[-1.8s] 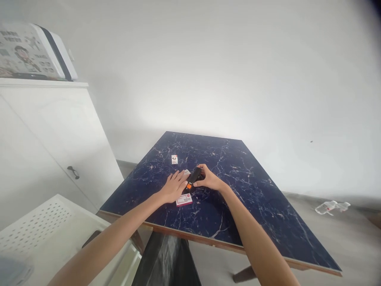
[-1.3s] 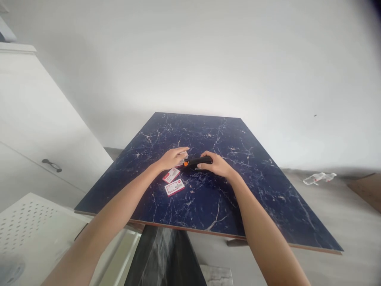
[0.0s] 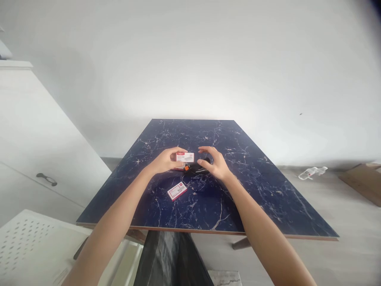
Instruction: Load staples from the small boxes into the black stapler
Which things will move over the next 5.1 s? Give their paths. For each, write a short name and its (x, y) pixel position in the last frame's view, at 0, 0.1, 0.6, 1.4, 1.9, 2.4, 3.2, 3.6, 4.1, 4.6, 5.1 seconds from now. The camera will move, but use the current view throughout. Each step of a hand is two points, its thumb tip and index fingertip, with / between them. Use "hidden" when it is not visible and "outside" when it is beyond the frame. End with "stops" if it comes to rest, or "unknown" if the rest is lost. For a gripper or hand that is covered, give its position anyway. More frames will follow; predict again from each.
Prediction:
black stapler with orange button: (194, 169) (194, 169) (200, 167) stops
red and white staple box with red logo: (185, 157) (189, 159) (180, 164) hidden hidden (176, 156) (189, 157) (187, 156) (184, 155) (185, 157) (186, 154)
left hand: (185, 165)/(187, 154) (188, 165)/(190, 154) (178, 162)/(178, 164) (186, 163)/(186, 164) (187, 165)/(185, 164) (175, 147)/(176, 148) (184, 160)/(189, 152) (185, 157)/(186, 152) (182, 155)/(183, 151) (182, 157)/(184, 152) (181, 154)/(184, 149)
right hand: (199, 161)/(198, 151) (195, 165)/(194, 152) (208, 169)/(203, 162) (203, 170)/(204, 165) (209, 169)/(208, 166) (216, 152)/(214, 150) (197, 160)/(195, 154) (202, 153)/(200, 150) (199, 160)/(194, 155) (202, 162)/(200, 159) (215, 145)/(213, 144)

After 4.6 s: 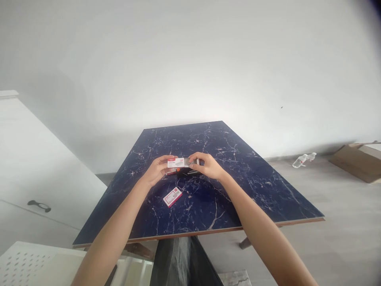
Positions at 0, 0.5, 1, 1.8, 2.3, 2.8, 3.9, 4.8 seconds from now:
left hand: (173, 163)/(174, 158) (172, 161)/(174, 155) (174, 162)/(176, 157) (174, 161)/(176, 156) (174, 163)/(179, 158) (175, 161)/(176, 155) (175, 170)/(175, 168) (177, 172)/(178, 168)
right hand: (191, 165)/(190, 163) (201, 148)/(200, 147) (194, 153)/(193, 153) (196, 153)/(197, 155) (192, 154)/(190, 166) (185, 165)/(185, 154) (215, 160)/(210, 154) (208, 160)/(209, 160)

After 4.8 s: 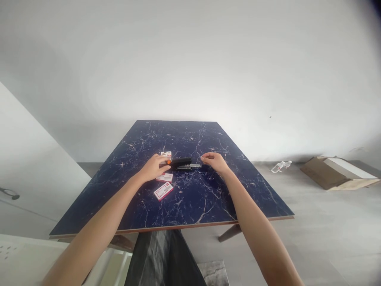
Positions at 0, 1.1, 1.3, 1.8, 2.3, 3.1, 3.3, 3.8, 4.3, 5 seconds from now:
black stapler with orange button: (180, 164) (177, 164) (175, 165) (184, 165) (185, 166) (199, 169) (207, 167) (206, 165) (207, 165) (199, 166)
red and white staple box with red logo: (166, 158) (166, 158) (166, 158) (166, 158) (166, 158) (166, 158) (166, 158) (166, 158) (166, 158) (170, 167)
red and white staple box: (164, 191) (164, 191) (164, 191) (164, 191) (164, 191) (164, 191) (188, 196) (179, 176) stops
red and white staple box: (165, 177) (165, 177) (165, 177) (170, 177) (174, 176) (182, 177) (182, 181) stops
left hand: (171, 167)/(171, 163) (171, 168)/(171, 155) (173, 169)/(172, 155) (178, 181)/(183, 170) (177, 171)/(180, 168) (180, 183)/(185, 168) (185, 208)/(194, 195) (178, 188)/(186, 174) (178, 181)/(180, 166) (168, 174)/(172, 168)
right hand: (201, 158)/(202, 158) (189, 165)/(195, 156) (183, 172)/(192, 151) (187, 162)/(192, 150) (187, 165)/(191, 154) (187, 168)/(188, 154) (187, 168)/(188, 154) (187, 168)/(188, 154) stops

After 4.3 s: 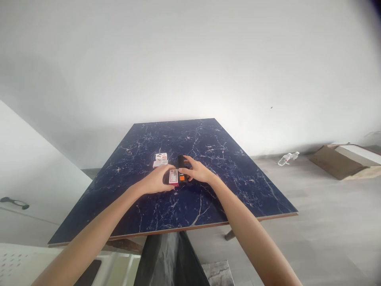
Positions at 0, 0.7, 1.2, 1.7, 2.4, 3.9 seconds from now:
black stapler with orange button: (182, 169) (182, 169) (183, 169) (182, 168) (182, 169) (189, 166)
red and white staple box with red logo: (160, 164) (166, 169) (168, 166) (163, 161) (175, 174) (183, 172)
red and white staple box: (173, 176) (172, 178) (172, 178) (172, 178) (172, 178) (182, 179)
small white printed box: (161, 156) (161, 156) (161, 156) (161, 156) (166, 153) (182, 160)
left hand: (173, 184)/(175, 167) (164, 176)/(168, 170) (169, 174)/(171, 166) (165, 167)/(168, 159) (168, 160)/(167, 156) (183, 184)/(183, 155)
right hand: (181, 169)/(182, 155) (181, 169)/(181, 157) (181, 170)/(181, 158) (181, 169)/(181, 159) (181, 170)/(181, 159) (191, 175)/(192, 161)

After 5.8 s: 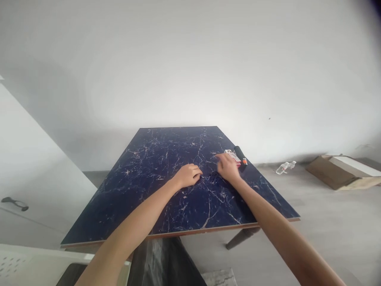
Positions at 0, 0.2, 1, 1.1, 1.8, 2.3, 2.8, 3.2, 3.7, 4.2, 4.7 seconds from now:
black stapler with orange button: (240, 156) (240, 156) (240, 156) (240, 156) (238, 151) (237, 150) (238, 149) (238, 151) (210, 162) (149, 167) (151, 166)
red and white staple box with red logo: (235, 160) (235, 160) (235, 160) (235, 160) (235, 160) (235, 160) (234, 157) (234, 159) (204, 165) (139, 168) (140, 167)
red and white staple box: (235, 163) (235, 163) (235, 163) (235, 163) (235, 163) (235, 163) (235, 162) (235, 164) (206, 171) hidden hidden
small white printed box: (229, 153) (229, 153) (229, 153) (229, 153) (229, 153) (229, 153) (231, 150) (231, 152) (202, 156) (145, 160) (145, 160)
left hand: (197, 174)/(201, 175) (200, 179)/(202, 181) (202, 179)/(194, 183) (202, 179)/(194, 183) (202, 177)/(194, 180) (213, 175)/(214, 164) (236, 166)/(230, 146) (238, 168)/(230, 147) (207, 174)/(203, 152) (140, 179)/(146, 157) (145, 173)/(144, 155)
right hand: (220, 164)/(214, 159) (202, 169)/(197, 171) (212, 157)/(205, 157) (225, 149)/(219, 147) (236, 149)/(239, 152) (238, 148)/(239, 155) (238, 147)/(240, 155) (238, 147)/(239, 155) (210, 152)/(212, 162) (153, 157)/(154, 163) (158, 155)/(156, 155)

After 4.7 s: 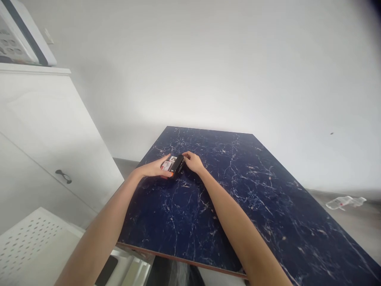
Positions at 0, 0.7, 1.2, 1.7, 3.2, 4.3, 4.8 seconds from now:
red and white staple box with red logo: (167, 166) (159, 151) (168, 152) (174, 153) (181, 150) (172, 143) (167, 159)
left hand: (172, 174)/(171, 153) (162, 157)/(161, 153) (164, 155)/(167, 148) (172, 156)/(173, 150) (172, 151)/(175, 148) (168, 150)/(167, 146) (169, 163)/(165, 162)
right hand: (186, 156)/(183, 155) (194, 160)/(190, 156) (202, 153)/(201, 153) (195, 150)/(195, 152) (190, 144)/(188, 145) (197, 148)/(194, 148) (196, 156)/(194, 158)

